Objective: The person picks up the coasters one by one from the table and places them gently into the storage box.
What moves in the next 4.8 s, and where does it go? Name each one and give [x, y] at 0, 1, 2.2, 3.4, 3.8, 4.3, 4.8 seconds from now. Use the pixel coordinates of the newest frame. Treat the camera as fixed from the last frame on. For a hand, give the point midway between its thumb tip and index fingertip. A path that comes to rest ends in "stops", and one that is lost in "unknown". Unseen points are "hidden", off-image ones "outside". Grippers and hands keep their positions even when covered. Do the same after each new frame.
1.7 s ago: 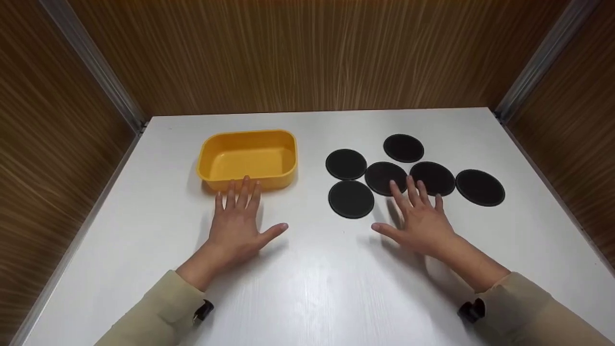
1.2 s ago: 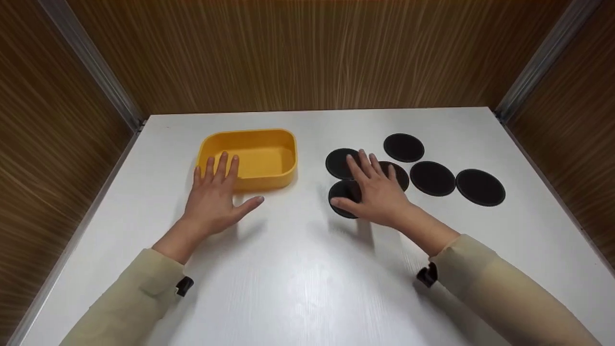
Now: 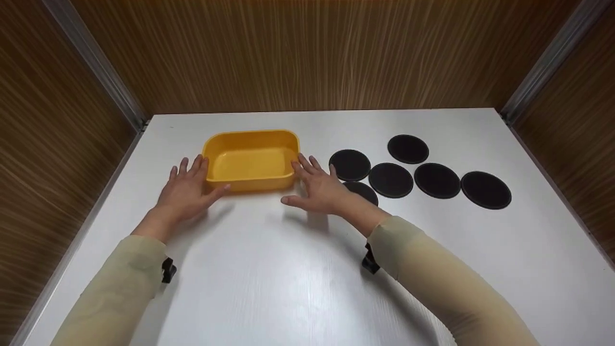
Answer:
yellow plastic storage box: [251, 160] [265, 177] [277, 191] stops
left hand: [223, 169] [235, 193] [244, 203] [244, 189] [246, 189] unknown

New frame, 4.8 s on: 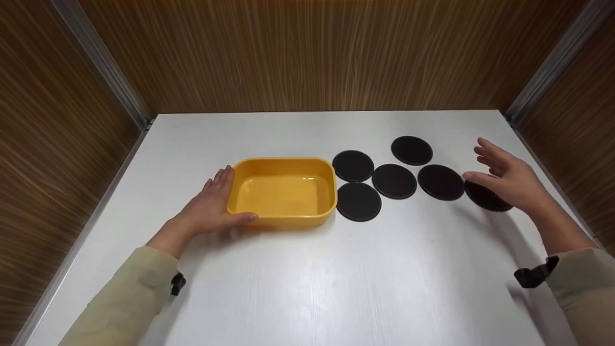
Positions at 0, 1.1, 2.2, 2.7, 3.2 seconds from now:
right hand: [475, 156] [497, 177] [494, 181] [495, 179] [507, 174]

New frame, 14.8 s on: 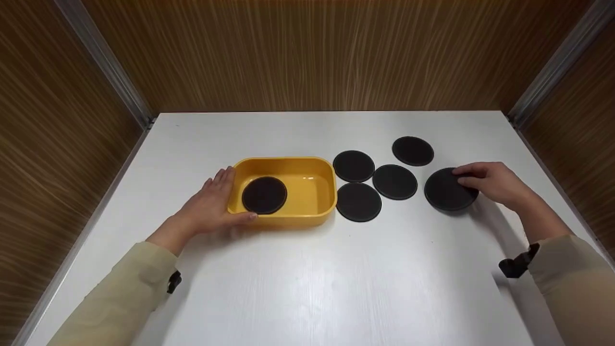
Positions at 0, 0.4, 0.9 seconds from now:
round black coaster: [452, 189] [450, 190] [432, 171]
right hand: [459, 174] [462, 170] [452, 156]

